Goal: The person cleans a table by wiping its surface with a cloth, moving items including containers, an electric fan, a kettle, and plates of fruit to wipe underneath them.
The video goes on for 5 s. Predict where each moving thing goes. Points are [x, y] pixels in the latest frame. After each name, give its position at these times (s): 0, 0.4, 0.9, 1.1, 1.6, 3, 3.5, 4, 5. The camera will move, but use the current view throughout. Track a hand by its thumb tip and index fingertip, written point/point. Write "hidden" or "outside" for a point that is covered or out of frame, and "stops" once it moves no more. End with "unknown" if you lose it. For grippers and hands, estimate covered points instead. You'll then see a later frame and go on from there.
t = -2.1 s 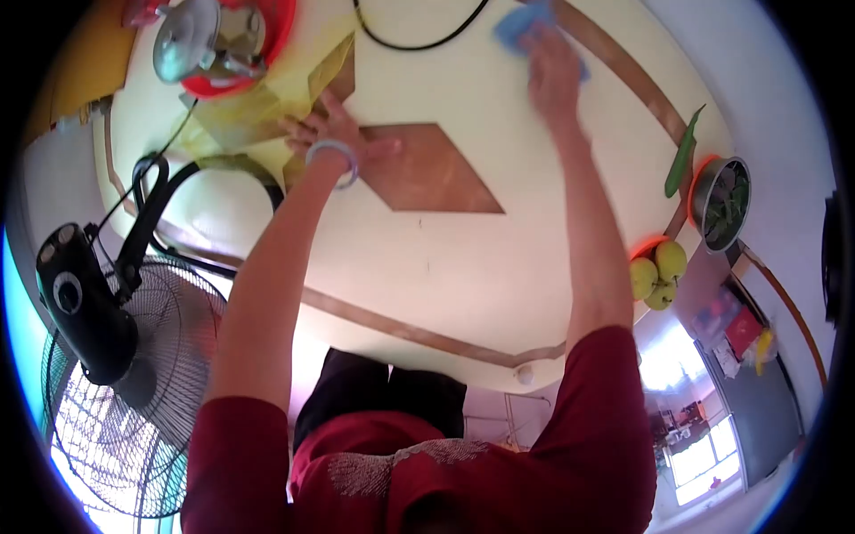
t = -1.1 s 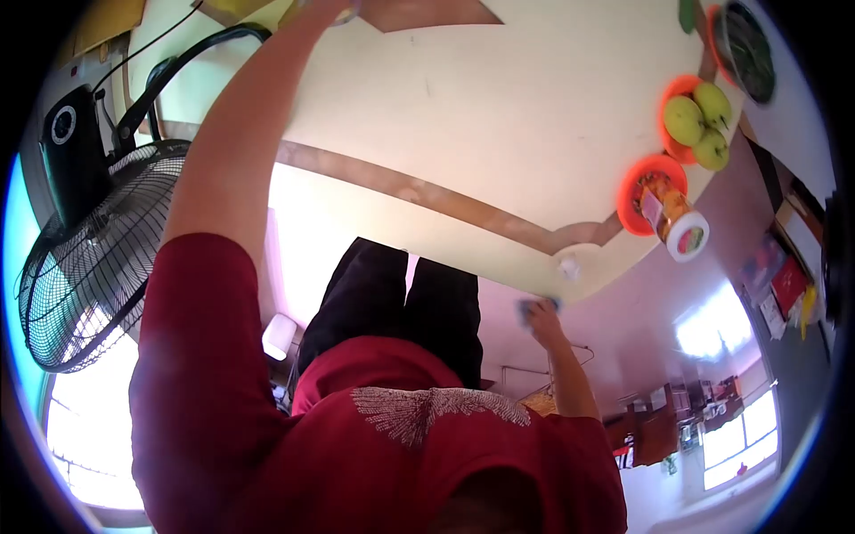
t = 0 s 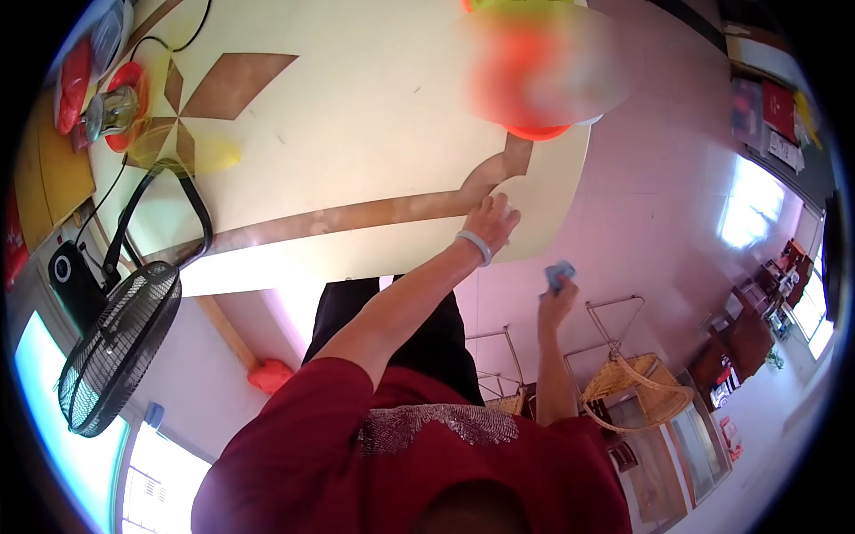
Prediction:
blue cloth: [558, 275] [363, 253] [560, 250] [520, 261] [451, 241] [338, 150] [347, 152] [316, 208] [413, 216]
white garlic bulb: [500, 204] [329, 179] [259, 217] stops
left hand: [506, 236]/[515, 212] [341, 182]/[342, 160] [265, 223]/[259, 203] [271, 222]/[260, 197] [432, 239]/[430, 222] [327, 229]/[321, 221] [328, 205]/[323, 207] [295, 247]/[293, 245] [292, 255]/[285, 247]
right hand: [548, 290]/[553, 274] [366, 272]/[357, 261] [575, 253]/[573, 244] [550, 254]/[533, 238] [477, 257]/[455, 235] [396, 156]/[406, 134] [381, 90]/[387, 78] [321, 243]/[306, 215] [384, 241]/[404, 212]

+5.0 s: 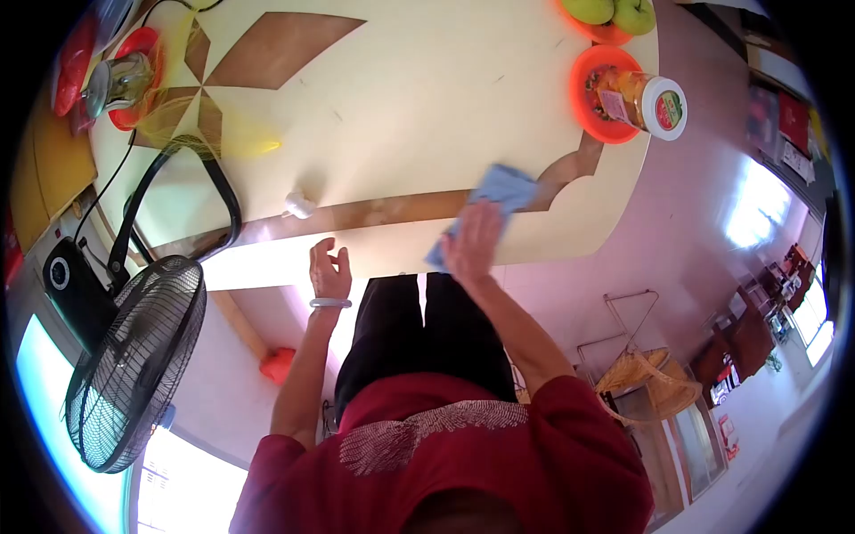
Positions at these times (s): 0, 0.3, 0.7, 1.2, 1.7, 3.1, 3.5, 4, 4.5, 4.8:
blue cloth: [486, 211] [368, 210] [581, 196] [508, 142] [429, 119] [464, 208] [346, 126] [323, 59] [488, 212] [351, 196]
left hand: [343, 249]/[334, 240] [327, 249]/[317, 242] [411, 253]/[345, 230] [429, 251]/[348, 231] [429, 252]/[348, 230] unknown
right hand: [448, 235]/[474, 205] [380, 234]/[368, 197] [546, 222]/[562, 190] [492, 171]/[498, 132] [416, 147]/[417, 102] [473, 227]/[452, 197] [357, 154]/[342, 117] [308, 74]/[301, 37] [505, 236]/[480, 211] [363, 209]/[338, 181]

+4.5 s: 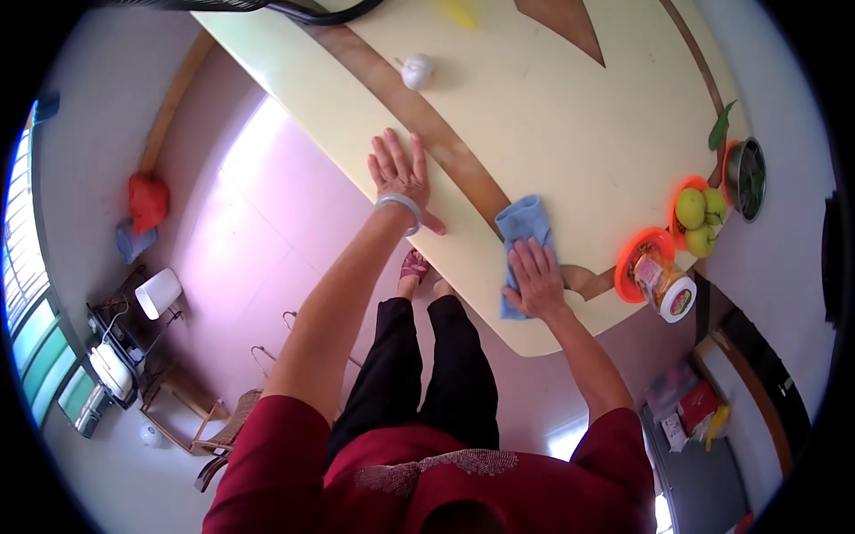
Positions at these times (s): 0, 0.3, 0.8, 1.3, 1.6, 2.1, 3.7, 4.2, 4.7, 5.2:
blue cloth: [528, 248] [485, 117] [348, 127] [542, 245] [580, 322] [582, 329] hidden hidden hidden [580, 325]
left hand: [438, 232]/[411, 137] [413, 244]/[371, 190] [364, 340]/[348, 318] [456, 261]/[442, 220] [507, 281]/[514, 214] [513, 276]/[515, 208] [507, 272]/[511, 205] [511, 277]/[514, 212] [510, 276]/[514, 209] [506, 272]/[510, 206]
right hand: [506, 279]/[515, 242] [454, 137]/[478, 99] [337, 163]/[329, 125] [500, 268]/[526, 235] [552, 325]/[585, 317] [560, 330]/[592, 325] unknown

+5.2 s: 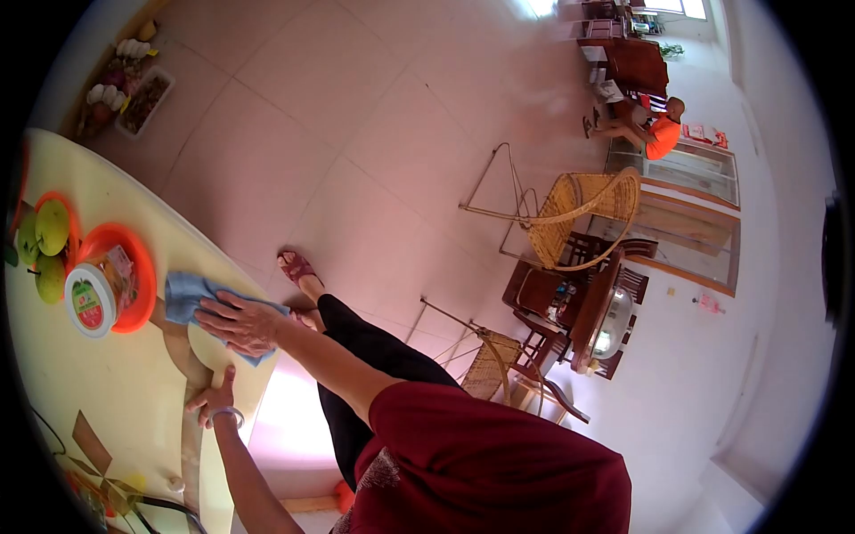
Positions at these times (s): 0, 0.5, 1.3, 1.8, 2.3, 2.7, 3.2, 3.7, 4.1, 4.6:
blue cloth: [218, 310] [217, 309] [217, 312] [213, 319] [210, 320] [215, 313] [214, 320] [116, 401] [91, 352] [107, 233]
orange plate with a white-lidded jar: [108, 282] [108, 282] [108, 282] [108, 282] [114, 289] [127, 300] [185, 423] [204, 442] stops
left hand: [228, 367]/[186, 409] [228, 367]/[186, 409] [238, 370]/[193, 413] [233, 372]/[192, 415] [144, 316]/[154, 327] [158, 331]/[157, 336] [218, 431]/[215, 432] [227, 441]/[229, 437] [242, 443]/[250, 435] [272, 375]/[237, 401]
right hand: [228, 346]/[203, 321] [230, 346]/[203, 320] [234, 350]/[207, 327] [232, 351]/[204, 324] [231, 351]/[205, 325] [235, 347]/[208, 323] [242, 350]/[212, 334] [140, 411]/[116, 413] [110, 369]/[84, 361] [113, 255]/[90, 223]

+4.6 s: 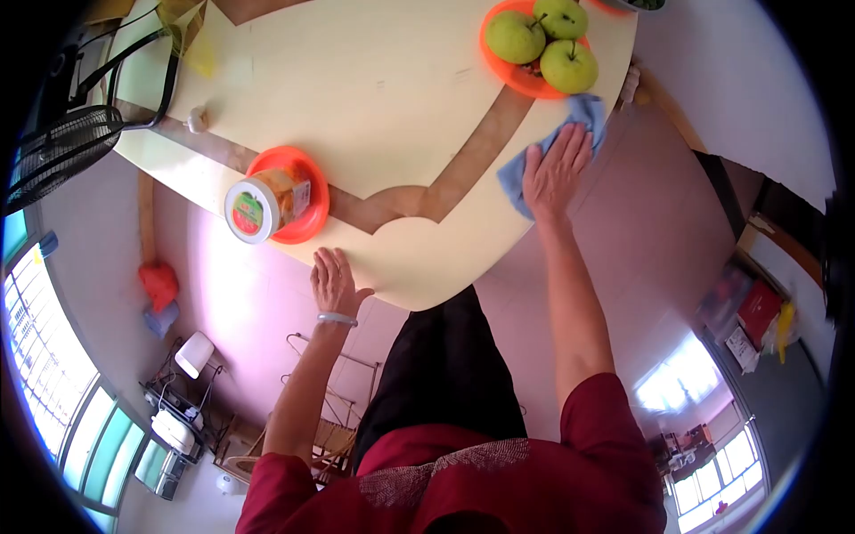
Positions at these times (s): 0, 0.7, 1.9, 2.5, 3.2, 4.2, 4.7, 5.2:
blue cloth: [554, 152] [404, 187] [602, 87] [604, 83] [443, 84] outside outside outside
orange plate of green apples: [538, 45] [538, 45] [536, 52] [477, 132] [440, 221] [405, 165] stops
left hand: [367, 291]/[336, 250] [368, 291]/[334, 249] [502, 86]/[490, 91] [447, 176]/[438, 175] [406, 252]/[399, 251] [362, 37]/[272, 69] stops
right hand: [530, 150]/[566, 129] [388, 219]/[386, 175] [581, 85]/[608, 69] [581, 81]/[608, 66] [479, 106]/[438, 96] outside outside outside

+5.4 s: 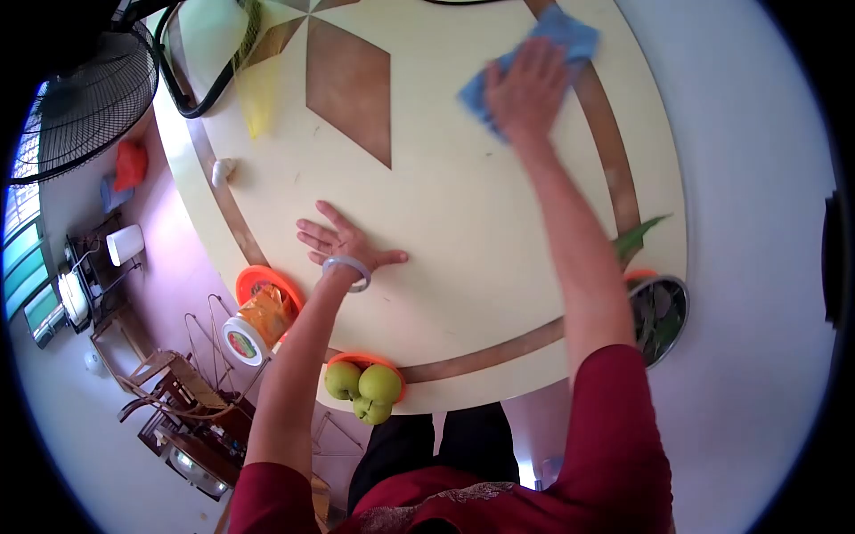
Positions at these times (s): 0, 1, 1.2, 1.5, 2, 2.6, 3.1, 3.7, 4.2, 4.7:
blue cloth: [532, 69] [508, 359] [511, 358] [513, 354] [514, 353] [515, 352] [516, 350] [525, 335] [639, 155] [655, 298]
metal bowl of leafy greens: [657, 319] [646, 342] [647, 345] [547, 281] [425, 210] stops
orange plate with floral centre: [639, 276] [639, 276] [639, 276] [639, 276] [639, 276] [635, 232] [542, 74] stops
long green okra pod: [633, 240] [633, 240] [633, 240] [633, 240] [633, 240] [633, 240] [634, 244] [584, 268] [512, 337] [554, 390]
left hand: [403, 256]/[314, 208] [600, 333]/[596, 311] [596, 340]/[599, 321] [486, 320]/[490, 289] [529, 330]/[512, 308] [603, 256]/[600, 262] [611, 266]/[603, 243] [572, 303]/[565, 290] [504, 372]/[497, 371] [531, 415]/[527, 415]
right hand: [496, 64]/[536, 40] [483, 377]/[505, 355] [483, 378]/[505, 355] [483, 379]/[505, 354] [482, 376]/[501, 354] [488, 377]/[506, 353] [487, 375]/[504, 352] [496, 354]/[508, 324] [613, 145]/[648, 127] [662, 280]/[684, 287]

